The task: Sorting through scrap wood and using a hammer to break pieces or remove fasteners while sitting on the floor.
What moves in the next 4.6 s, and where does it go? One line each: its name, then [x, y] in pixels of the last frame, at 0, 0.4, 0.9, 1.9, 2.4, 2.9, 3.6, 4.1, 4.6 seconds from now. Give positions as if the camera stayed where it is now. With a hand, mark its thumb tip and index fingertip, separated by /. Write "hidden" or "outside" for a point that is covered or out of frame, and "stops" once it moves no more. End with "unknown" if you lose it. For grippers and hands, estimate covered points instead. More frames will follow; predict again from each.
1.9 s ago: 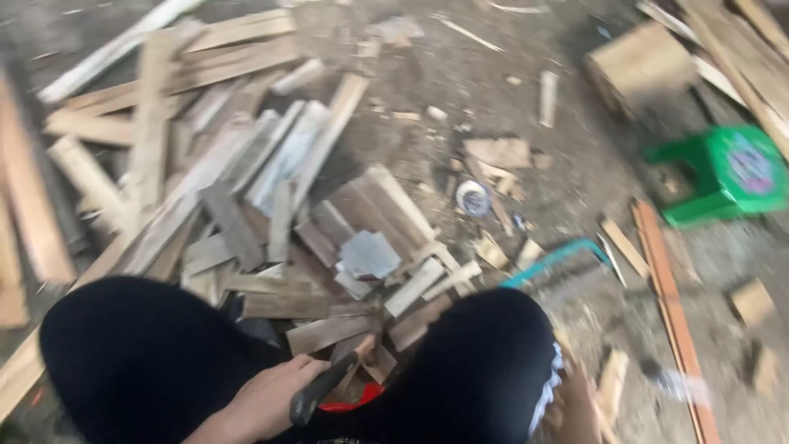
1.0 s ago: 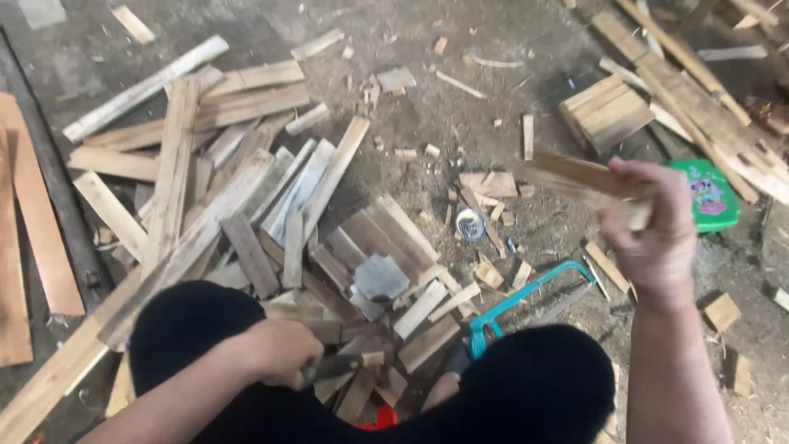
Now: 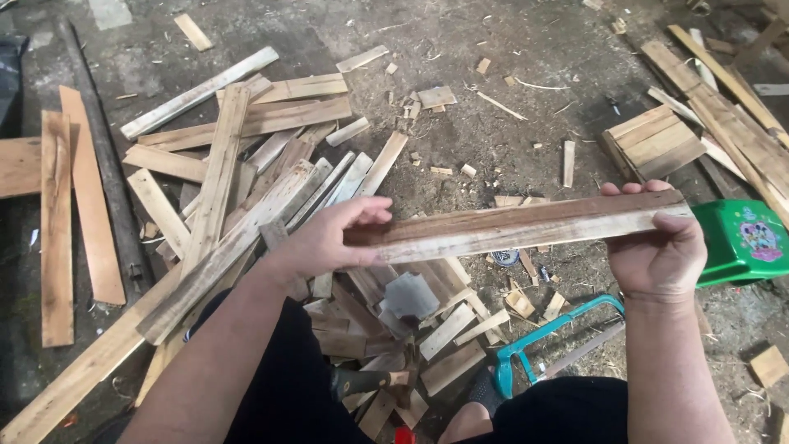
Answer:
two-tone brown and pale wooden slat: [524, 227] [510, 213] [399, 199] [370, 222] [372, 227] [369, 222] [374, 215] [377, 212] [379, 210]
claw hammer with black grip: [370, 381] [370, 381] [370, 381] [403, 402] [436, 341] [407, 328] [433, 320] [434, 330] [433, 333]
left hand: [381, 267]/[389, 204] [292, 167]/[361, 165] [345, 188]/[327, 162] [372, 214]/[367, 187] [373, 223]/[369, 192] [369, 220]/[363, 189] [358, 203]/[350, 179] [361, 198]/[359, 177] [368, 190]/[357, 181]
right hand: [662, 222]/[657, 183] [683, 216]/[667, 195] [534, 217]/[562, 202] [404, 389]/[410, 365] [432, 316]/[430, 293] [400, 293]/[387, 289] [428, 293]/[422, 282] [427, 301]/[419, 291] [425, 304]/[418, 294]

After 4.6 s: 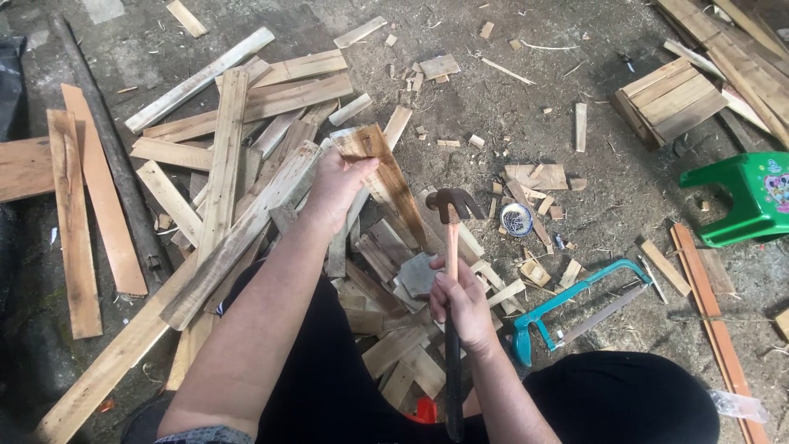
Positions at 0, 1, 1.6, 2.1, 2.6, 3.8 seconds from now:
two-tone brown and pale wooden slat: [388, 184] [399, 259] stops
claw hammer with black grip: [451, 300] [526, 290] [505, 293] [505, 277] [497, 295] [518, 272]
left hand: [376, 164]/[365, 156] [489, 228]/[474, 206] [453, 258]/[451, 236] stops
right hand: [441, 275]/[433, 266] [523, 270]/[512, 268] [496, 278]/[504, 266] [494, 264]/[509, 243] [486, 283]/[497, 261] [517, 261]/[541, 239]

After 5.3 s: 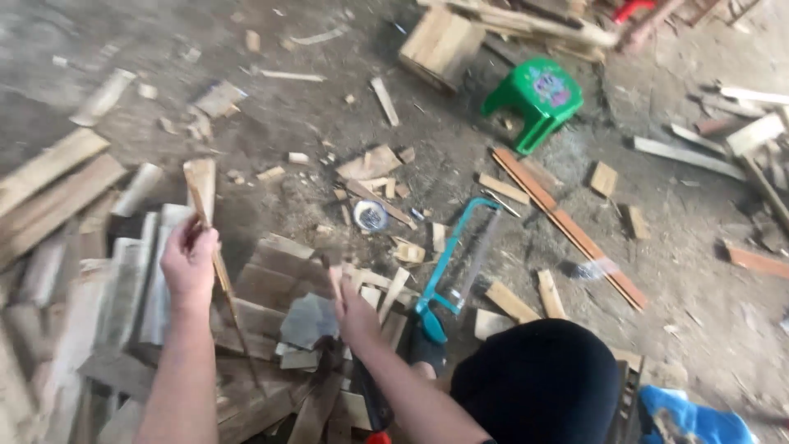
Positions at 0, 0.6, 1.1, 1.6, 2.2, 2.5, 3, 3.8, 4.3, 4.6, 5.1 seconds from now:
two-tone brown and pale wooden slat: [218, 265] [218, 343] [219, 364] [219, 339] [172, 319] [149, 330] [147, 303] [135, 302] [152, 295] [132, 277] [155, 283]
claw hammer with black grip: [351, 333] [327, 349] [310, 379] [310, 379] [310, 379] [310, 379] [310, 379] [300, 383] [304, 379] [309, 366] [290, 379]
left hand: [211, 232]/[194, 218] [176, 266]/[211, 248] [235, 307]/[250, 297] [241, 297]/[258, 299] [10, 256]/[88, 231] [17, 265]/[73, 258] [69, 259]/[27, 291] [65, 279]/[53, 268] [115, 241]/outside [84, 262]/[66, 263] [69, 278]/[60, 262]
right hand: [335, 303]/[341, 279] [326, 320]/[329, 297] [231, 286]/[267, 285] [245, 232]/[265, 258] [361, 210]/[367, 214] [378, 228]/[386, 225] [320, 296]/[339, 287] [320, 412]/[300, 371] [320, 383]/[307, 327] [319, 365]/[325, 326] [313, 355]/[305, 347]

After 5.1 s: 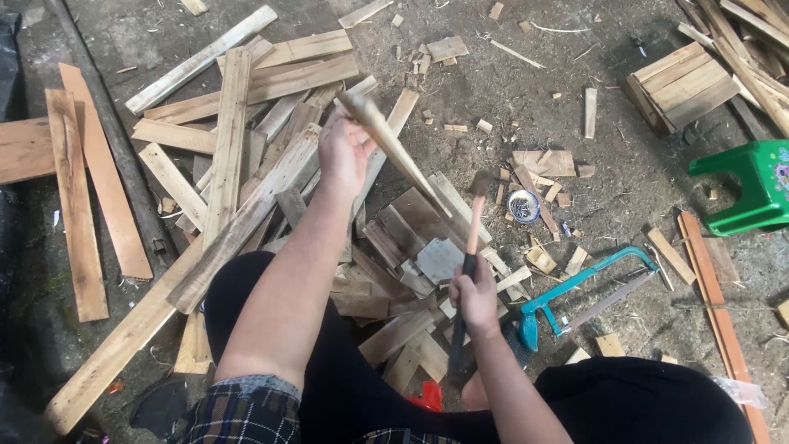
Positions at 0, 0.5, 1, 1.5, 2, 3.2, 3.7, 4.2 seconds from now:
two-tone brown and pale wooden slat: [397, 154] [371, 181] [375, 181] [371, 166] [430, 170] [440, 158] [469, 189] [420, 212]
claw hammer with black grip: [467, 271] [444, 274] [442, 253] [448, 255] [520, 243] [640, 269] [642, 294] [640, 331]
left hand: [358, 120]/[361, 106] [271, 102]/[286, 95] [294, 114]/[296, 101] [291, 109]/[291, 103] [386, 198]/[378, 177] [403, 176]/[406, 175] [401, 210]/[408, 204] [364, 214]/[362, 215]
right hand: [459, 278]/[455, 268] [440, 251]/[432, 260] [440, 239]/[432, 254] [443, 234]/[436, 245] [523, 221]/[509, 229] [634, 300]/[615, 289] [615, 293]/[606, 292] [600, 308]/[601, 319]

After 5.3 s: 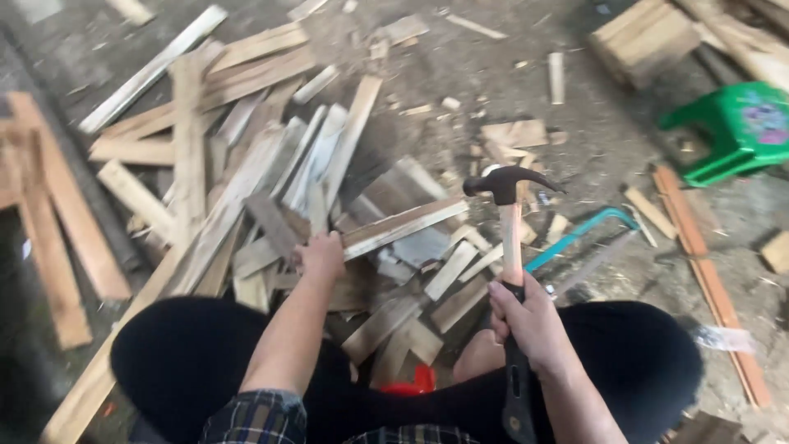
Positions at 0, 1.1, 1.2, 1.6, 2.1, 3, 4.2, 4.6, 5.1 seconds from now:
two-tone brown and pale wooden slat: [388, 231] [349, 235] [351, 237] [352, 239] [349, 237] [377, 207] [425, 246] [431, 247] [395, 274]
claw hammer with black grip: [514, 296] [417, 295] [411, 293] [414, 297] [411, 293] [459, 261] [557, 234] [545, 246] [475, 297]
left hand: [336, 266]/[330, 244] [300, 248]/[297, 242] [302, 253]/[298, 247] [299, 249]/[296, 241] [302, 248]/[300, 243] [355, 252]/[358, 229] [372, 319]/[392, 284] [398, 321]/[413, 301] [381, 306]/[424, 321]
right hand: [494, 284]/[494, 288] [398, 285]/[403, 290] [390, 287]/[400, 291] [396, 284]/[401, 292] [393, 285]/[399, 284] [445, 269]/[452, 258] [659, 196]/[602, 188] [623, 198]/[603, 222] [487, 297]/[498, 297]

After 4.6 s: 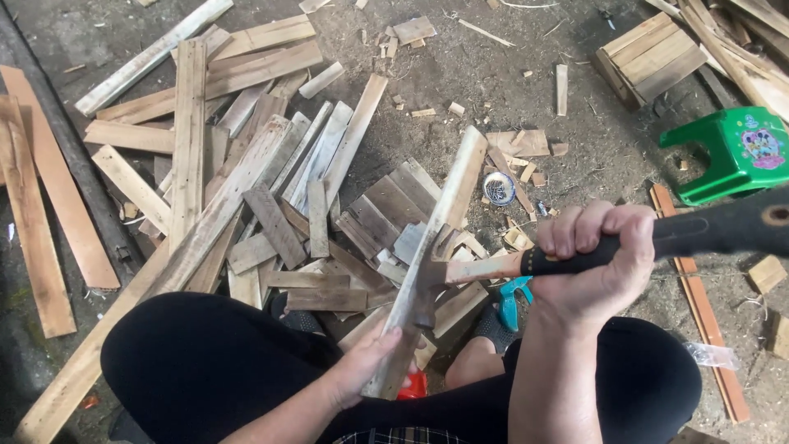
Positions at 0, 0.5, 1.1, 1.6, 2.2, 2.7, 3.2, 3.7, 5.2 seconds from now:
two-tone brown and pale wooden slat: [432, 253] [394, 280] [376, 230] [382, 219] [382, 219] [379, 215] [394, 218] [428, 231] [382, 249]
claw hammer with black grip: [555, 259] [487, 310] [619, 312] [663, 304] [644, 287] [624, 291] [607, 297] [604, 292] [492, 239]
left hand: [398, 328]/[412, 308] [380, 312]/[423, 328] [385, 282]/[361, 251] [486, 264]/[496, 265] [496, 206]/[501, 206] [399, 223]/[368, 202] [392, 225]/[397, 213] [406, 248]/[440, 238] [402, 254]/[398, 219]
right hand: [635, 215]/[614, 237] [501, 311]/[511, 311] [717, 309]/[695, 307] [748, 303]/[725, 309] [680, 289]/[677, 296] [661, 301]/[658, 303] [630, 289]/[623, 295] [630, 268]/[608, 276] [503, 233]/[484, 245]

